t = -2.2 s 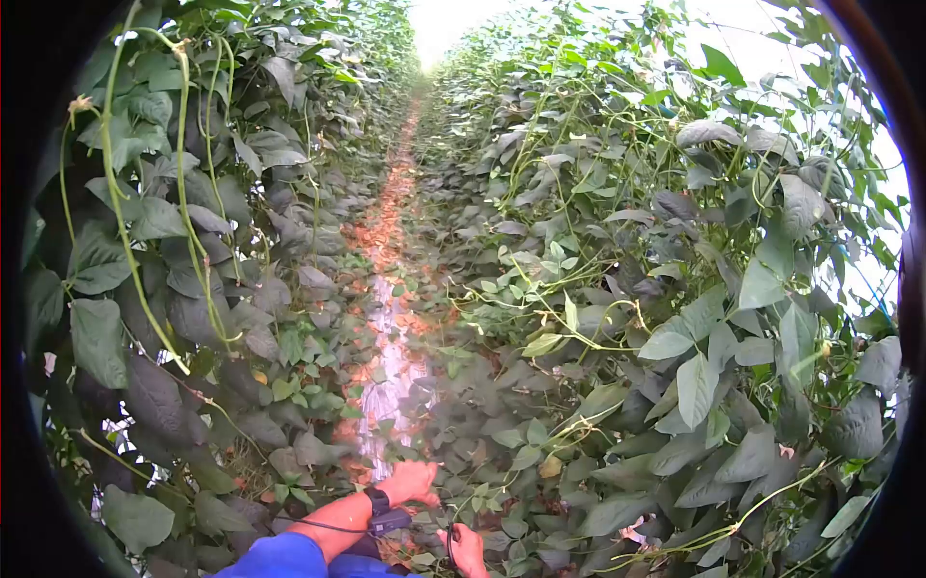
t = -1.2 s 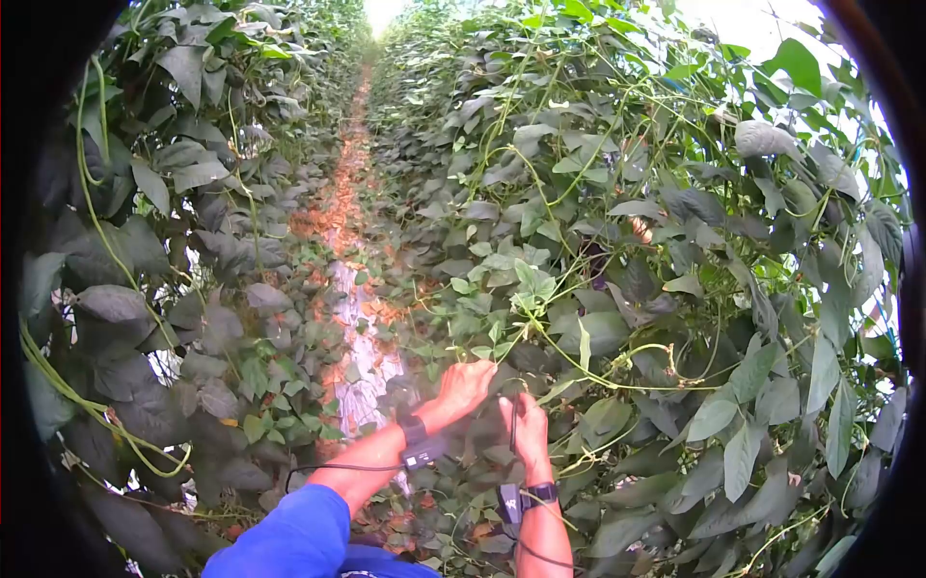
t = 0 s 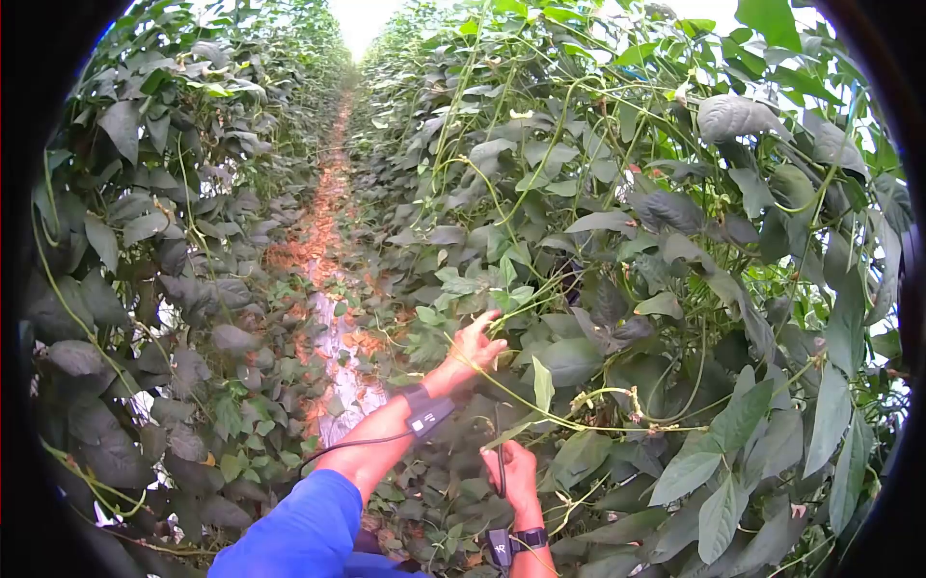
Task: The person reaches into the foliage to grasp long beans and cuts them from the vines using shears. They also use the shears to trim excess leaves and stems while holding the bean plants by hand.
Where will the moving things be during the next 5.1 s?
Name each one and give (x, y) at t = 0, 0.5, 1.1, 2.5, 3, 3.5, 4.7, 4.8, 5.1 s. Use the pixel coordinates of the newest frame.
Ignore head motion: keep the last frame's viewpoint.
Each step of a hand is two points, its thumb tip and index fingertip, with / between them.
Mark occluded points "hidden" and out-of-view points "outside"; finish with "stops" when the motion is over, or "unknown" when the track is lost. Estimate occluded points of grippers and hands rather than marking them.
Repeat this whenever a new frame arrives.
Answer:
black shears: (501, 460) (481, 412) (465, 417) hidden hidden hidden (800, 575) outside outside
thin bean shoot with small leaves: (506, 315) (489, 333) (464, 347) (501, 296) (501, 296) hidden hidden hidden hidden
broad-leaved bean branch with pods: (810, 195) (810, 195) (810, 195) (810, 195) (810, 195) (785, 206) (821, 252) (822, 252) (813, 262)
long trailing bean stem: hidden hidden hidden hidden hidden (587, 437) (753, 540) (749, 544) (741, 561)
left hand: (504, 344)/(495, 315) (473, 363)/(471, 369) (443, 383)/(444, 389) (519, 525)/(531, 518) unknown
right hand: (484, 450)/(491, 458) (468, 405)/(479, 402) (452, 411)/(463, 404) (475, 524)/(471, 529) unknown

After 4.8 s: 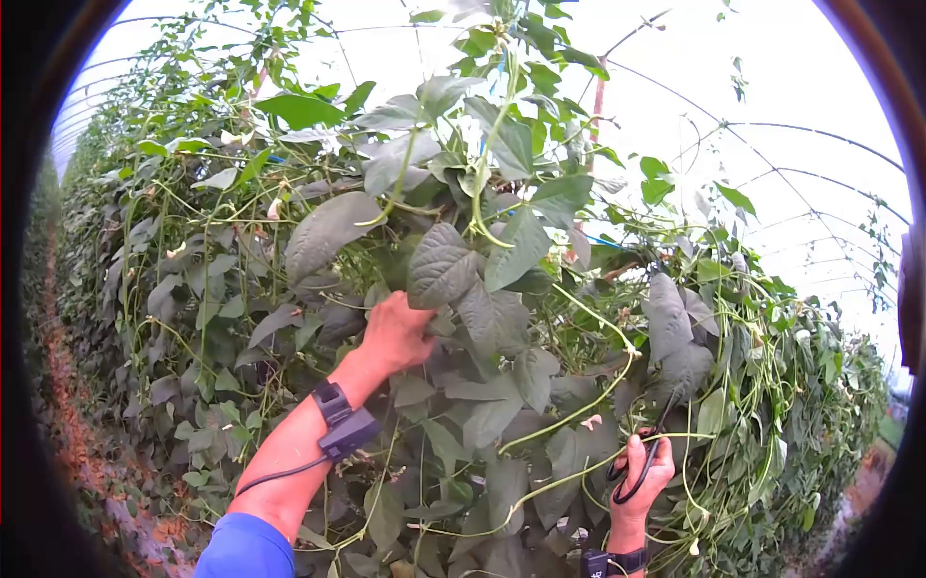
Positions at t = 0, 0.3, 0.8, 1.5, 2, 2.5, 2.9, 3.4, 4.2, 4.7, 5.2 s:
black shears: (647, 457) (639, 478) (640, 512) (647, 565) outside outside (693, 489) (767, 534) (645, 175) hidden hidden
broad-leaved bean branch with pods: (470, 253) (456, 258) (477, 267) (483, 266) (494, 268) (494, 274) (493, 272) (488, 266) (484, 280) (461, 270) (448, 245)
long trailing bean stem: (561, 481) (574, 489) (546, 509) (534, 538) (380, 542) (380, 542) (380, 542) hidden hidden hidden hidden
left hand: (430, 335)/(437, 308) (434, 333)/(434, 315) (430, 334)/(435, 312) (423, 335)/(427, 318) (417, 336)/(422, 321) (417, 335)/(423, 321) (417, 338)/(421, 325) (423, 341)/(431, 321) (430, 335)/(440, 321) (427, 350)/(441, 330) (411, 371)/(421, 333)
right hand: (639, 436)/(644, 433) (625, 466)/(636, 461) (630, 499)/(639, 498) (643, 548)/(650, 546) outside outside/(654, 577) (685, 469)/(704, 456) (781, 519)/(790, 508) (607, 175)/(623, 138) (493, 174)/(492, 168) (497, 185)/(500, 174)

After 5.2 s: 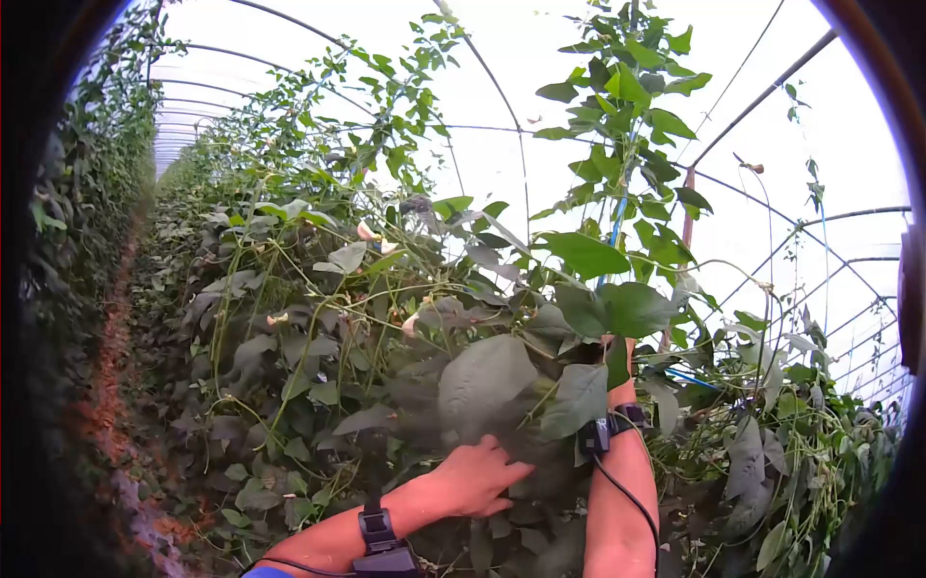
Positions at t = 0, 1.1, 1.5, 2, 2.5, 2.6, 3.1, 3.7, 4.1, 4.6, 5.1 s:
black shears: hidden hidden (674, 307) (632, 251) (665, 265) (663, 263) (670, 266) (669, 282) (666, 270) (657, 264) (652, 258)
bunch of leafy bean vines: (622, 195) (629, 176) (613, 177) (622, 164) (627, 164) (628, 164) (635, 179) (635, 187) (630, 172) (618, 154) (612, 150)
left hand: (508, 499)/(524, 467) (626, 260)/(618, 273) (582, 239)/(580, 248) (614, 258)/(610, 266) (601, 242)/(587, 231) (592, 251)/(586, 236) (627, 249)/(629, 233) (632, 247)/(632, 242) (625, 225)/(624, 228) (608, 213)/(599, 210) (601, 204)/(599, 209)
right hand: (608, 325)/(611, 315) (580, 335)/(597, 326) (655, 277)/(668, 272) (617, 234)/(625, 235) (645, 264)/(647, 259) (647, 259)/(645, 256) (648, 263)/(645, 257) (646, 270)/(642, 272) (643, 267)/(644, 262) (639, 254)/(634, 260) (630, 250)/(631, 247)

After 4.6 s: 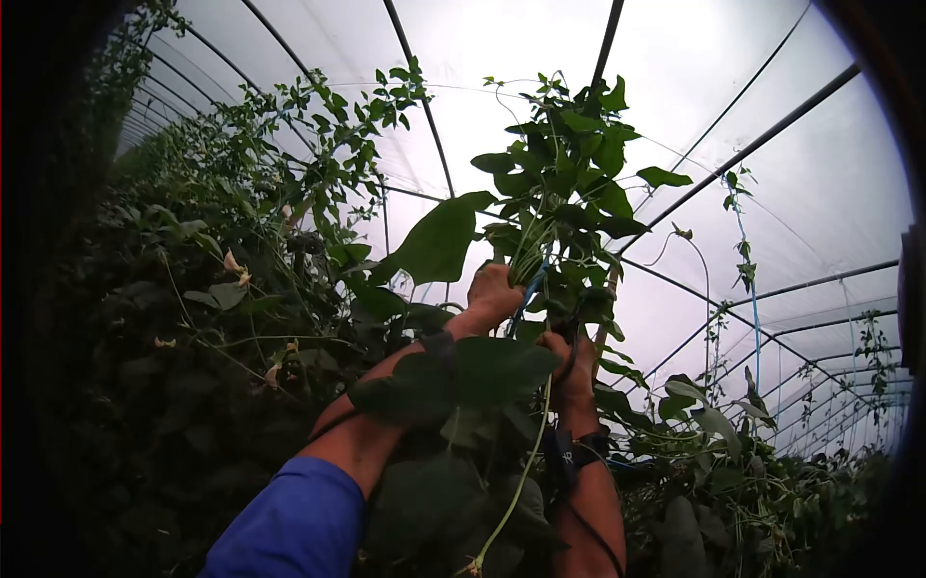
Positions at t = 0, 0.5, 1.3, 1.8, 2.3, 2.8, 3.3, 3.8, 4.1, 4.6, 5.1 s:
black shears: (570, 344) (565, 338) (546, 337) (547, 365) (544, 369) (526, 384) (562, 357) (641, 354) (556, 302) (544, 293) (545, 289)
bunch of leafy bean vines: (543, 231) (535, 224) (543, 225) (547, 223) (546, 219) (543, 238) (521, 235) (530, 240) (530, 230) (529, 218) (526, 222)
left hand: (522, 290)/(513, 287) (516, 279)/(513, 284) (542, 293)/(525, 301) (534, 302)/(527, 307) (526, 307)/(521, 301) (523, 312)/(523, 311) (508, 301)/(506, 309) (530, 311)/(527, 316) (517, 307)/(509, 306) (523, 319)/(505, 316) (525, 326)/(502, 311)
right hand: (551, 334)/(545, 339) (541, 328)/(543, 326) (526, 328)/(528, 324) (520, 355)/(522, 346) (509, 365)/(512, 352) (504, 365)/(512, 347) (538, 350)/(544, 357) (624, 333)/(614, 326) (543, 282)/(537, 287) (526, 303)/(530, 288) (535, 297)/(531, 281)

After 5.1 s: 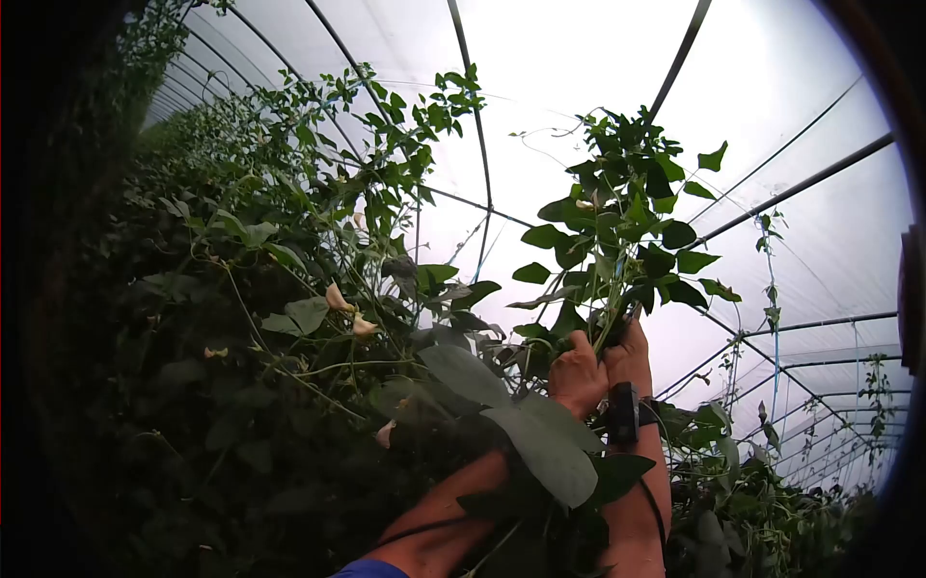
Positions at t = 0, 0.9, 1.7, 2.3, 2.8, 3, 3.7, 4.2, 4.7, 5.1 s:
black shears: (619, 329) (599, 458) (614, 437) (586, 442) (581, 448) (579, 450) (570, 459) outside outside (322, 570)
bunch of leafy bean vines: (611, 267) (594, 356) (597, 351) (585, 298) (463, 367) (444, 396) (412, 431) (296, 527) outside (252, 558)
left hand: (601, 361)/(582, 346) (567, 479)/(575, 455) (622, 364)/(598, 350) (599, 338)/(611, 354) (423, 454)/(447, 448) (411, 470)/(426, 484) (425, 571)/(439, 568) outside outside/(267, 577) (216, 545)/(222, 537)
right hand: (610, 335)/(608, 321) (621, 435)/(608, 425) (601, 432)/(604, 422) (575, 441)/(583, 437) (521, 517)/(514, 497) (538, 530)/(544, 495) (557, 457)/(544, 425) outside/(330, 563) outside outside/(312, 550)

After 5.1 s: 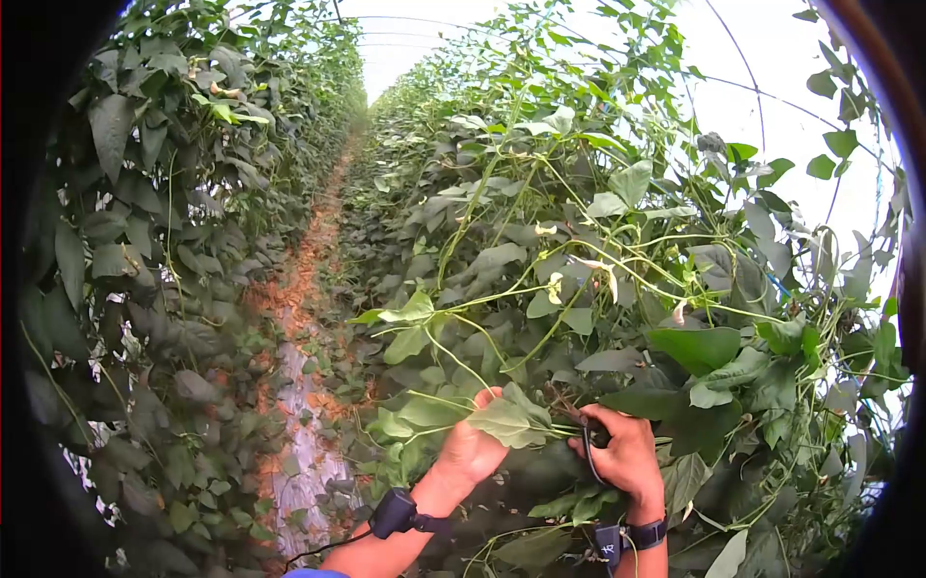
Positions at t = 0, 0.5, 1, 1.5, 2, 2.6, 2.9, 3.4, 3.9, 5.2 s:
black shears: (587, 436) (621, 470) (513, 511) (500, 504) outside (897, 354) (854, 371) (839, 370) (840, 377) hidden
bunch of leafy bean vines: (521, 419) (529, 436) (510, 451) (553, 438) (679, 438) stops
left hand: (491, 399)/(500, 393) (464, 402)/(478, 424) (441, 416)/(457, 431) (425, 432)/(440, 444) (401, 524)/(401, 529) (419, 552)/(428, 552) (393, 536)/(391, 538) (642, 256)/(666, 267) (867, 226)/(861, 196) (853, 167)/(853, 169)
right hand: (575, 444)/(587, 413) (571, 490)/(602, 441) (490, 505)/(516, 485) (491, 496)/(497, 490) outside (896, 332)/(901, 320) (850, 350)/(856, 348) (830, 372)/(846, 361) (833, 378)/(851, 372) (833, 383)/(845, 377)

